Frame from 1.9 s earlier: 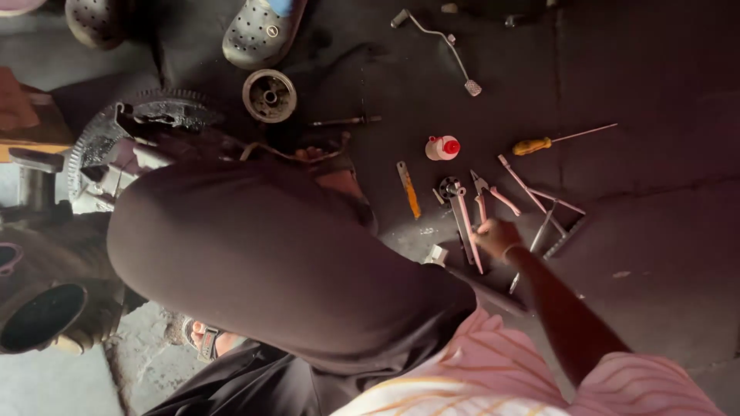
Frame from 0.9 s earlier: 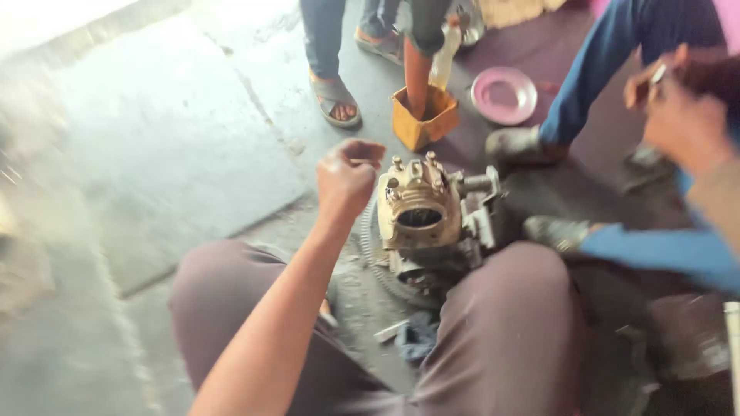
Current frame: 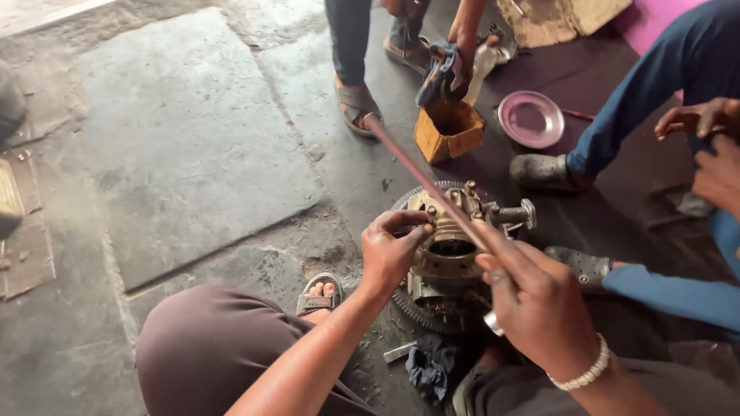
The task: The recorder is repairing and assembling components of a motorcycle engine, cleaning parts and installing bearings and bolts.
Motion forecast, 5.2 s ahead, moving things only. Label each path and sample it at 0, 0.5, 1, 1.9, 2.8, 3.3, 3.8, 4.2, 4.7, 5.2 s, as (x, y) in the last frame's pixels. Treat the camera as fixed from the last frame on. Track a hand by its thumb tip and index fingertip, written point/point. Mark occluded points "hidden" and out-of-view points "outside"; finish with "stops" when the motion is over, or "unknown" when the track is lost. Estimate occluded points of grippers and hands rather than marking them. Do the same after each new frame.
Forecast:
long-handled metal socket wrench: (453, 213) (449, 229) (466, 192) (459, 178) (440, 215) (448, 204) (446, 199) (447, 203) (465, 187) (448, 191)
left hand: (427, 229)/(425, 219) (431, 230)/(427, 221) (432, 230)/(432, 220) (435, 231)/(433, 221) (433, 230)/(430, 222) (434, 226)/(432, 217) (437, 225)/(434, 215) (437, 224)/(436, 215) (426, 231)/(419, 202) (417, 233)/(418, 207)
right hand: (486, 259)/(483, 220) (480, 266)/(467, 229) (495, 250)/(487, 213) (498, 233)/(500, 200) (482, 251)/(462, 211) (479, 248)/(464, 211) (478, 247)/(469, 214) (477, 248)/(468, 215) (489, 234)/(484, 204) (483, 240)/(483, 207)

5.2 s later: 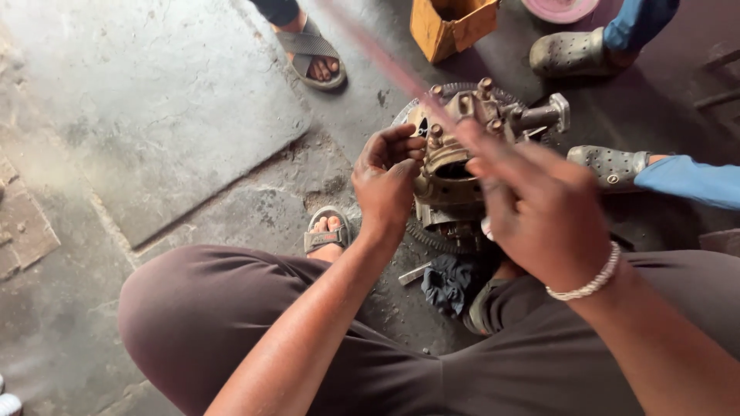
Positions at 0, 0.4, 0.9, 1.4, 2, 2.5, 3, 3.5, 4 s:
long-handled metal socket wrench: (434, 106) (442, 105) (445, 130) (440, 109) (436, 112) (473, 105) (529, 105) (595, 89) hidden
left hand: (410, 162)/(409, 131) (410, 163)/(411, 132) (410, 161)/(408, 133) (409, 157)/(405, 132) (410, 154)/(405, 132) (436, 135)/(424, 133) (436, 132)/(416, 131) (422, 144)/(412, 144) (424, 161)/(415, 165)
right hand: (482, 163)/(478, 120) (487, 155)/(489, 111) (472, 171)/(457, 140) (474, 166)/(470, 135) (479, 158)/(473, 117) (495, 152)/(502, 120) (550, 160)/(558, 131) (629, 189)/(634, 150) (616, 207)/(609, 195)

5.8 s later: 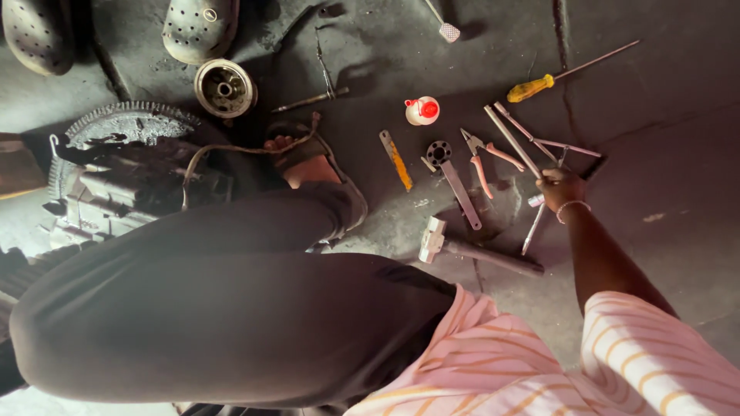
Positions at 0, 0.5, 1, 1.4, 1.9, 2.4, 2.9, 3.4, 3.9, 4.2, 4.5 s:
long-handled metal socket wrench: (523, 155) (513, 168) (508, 186) (508, 186) hidden hidden hidden hidden hidden hidden hidden
pliers: (484, 156) (484, 156) (484, 156) (484, 156) hidden hidden hidden hidden hidden hidden (235, 309)
blue-grey rag: (244, 355) (244, 355) (244, 355) (244, 355) (244, 355) (244, 355) (333, 237) (255, 342) outside outside outside
right hand: (539, 179)/(542, 172) (534, 177)/(538, 182) (497, 193)/(497, 194) (436, 187)/(436, 178) (251, 99)/(277, 108) outside (335, 253)/(322, 240) (277, 354)/(272, 348) outside outside (253, 402)/(244, 386)

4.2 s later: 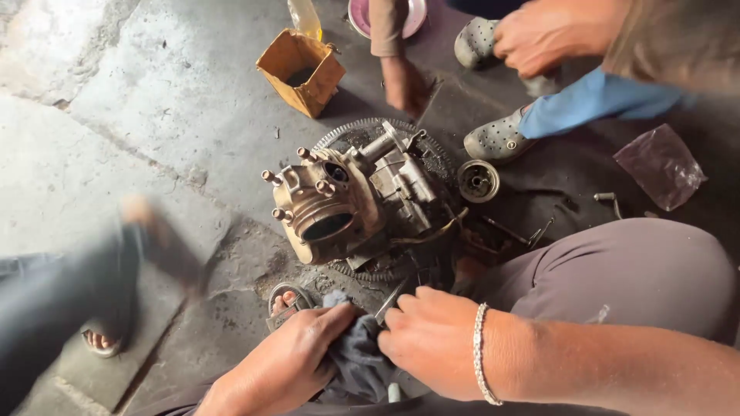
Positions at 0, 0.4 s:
left hand: (331, 356)/(349, 328) (313, 365)/(335, 337)
right hand: (414, 360)/(412, 350) (428, 353)/(423, 337)

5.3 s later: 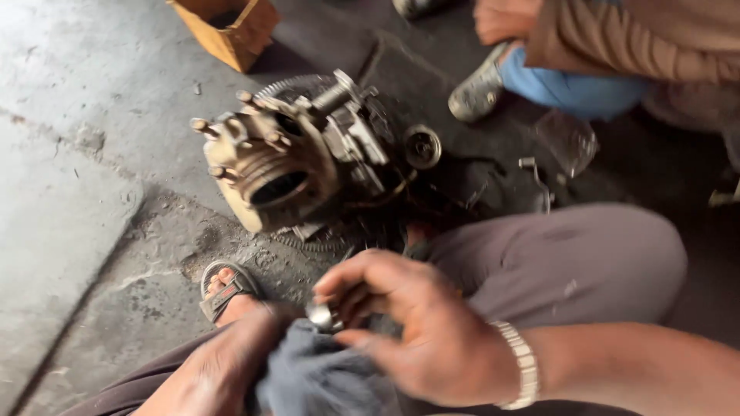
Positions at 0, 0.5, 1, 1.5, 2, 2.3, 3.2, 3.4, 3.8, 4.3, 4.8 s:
blue-grey rag: (318, 372) (326, 310) (351, 300) (347, 320) (342, 342) (335, 355) (329, 350) (333, 342) (333, 346) (333, 342) (324, 353)
small steel ball bearing: (323, 314) (336, 377) outside (388, 398) (393, 377) (384, 367) (364, 352) (362, 354) (362, 353) (357, 363) (355, 357)
left hand: (263, 386)/(259, 348) (291, 311)/(293, 300) (362, 359)/(354, 331) outside/(387, 402) (401, 399)/(395, 391) (401, 395)/(399, 390) (402, 388)/(389, 378) (400, 389)/(388, 379) (406, 388)/(391, 377) (395, 396)/(386, 376) (403, 390)/(393, 360)
right hand: (338, 340)/(322, 293) (340, 406)/(334, 358) outside/(353, 400) (377, 349)/outside (392, 335)/(371, 383) (388, 343)/(362, 367) (364, 370)/(349, 348) (363, 370)/(348, 350) (363, 366)/(346, 352) (356, 356)/(337, 363) (372, 342)/(341, 338)

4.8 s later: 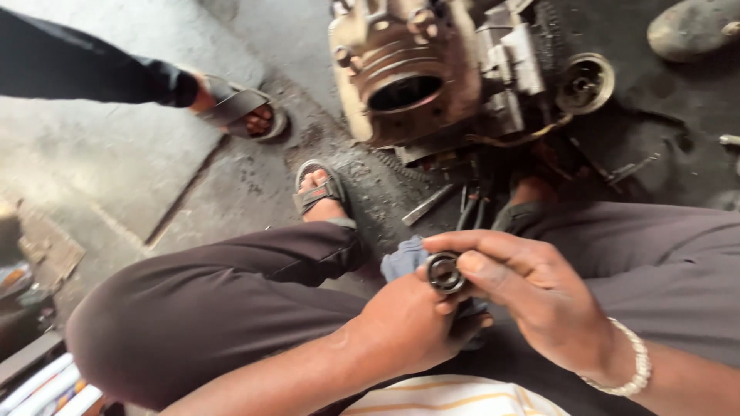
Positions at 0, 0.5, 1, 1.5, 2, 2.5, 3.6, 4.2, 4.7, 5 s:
small steel ball bearing: (445, 273) (444, 273) (475, 269) (524, 233) (544, 234) (547, 241) (486, 277) (448, 279) (443, 276) (449, 290)
left hand: (485, 324)/(479, 292) (487, 325)/(479, 296) (481, 324)/(459, 301) (492, 328)/(462, 294) (490, 325)/(460, 292) (489, 325)/(458, 291) (481, 324)/(455, 300) (481, 327)/(459, 315) (475, 324)/(454, 312) (458, 326)/(455, 321)
right hand: (471, 263)/(432, 249) (460, 282)/(433, 243) (491, 243)/(461, 251) (531, 196)/(503, 221) (543, 194)/(514, 231) (542, 196)/(518, 244) (495, 241)/(475, 256) (453, 276)/(428, 262) (452, 292)/(423, 256) (444, 303)/(427, 280)

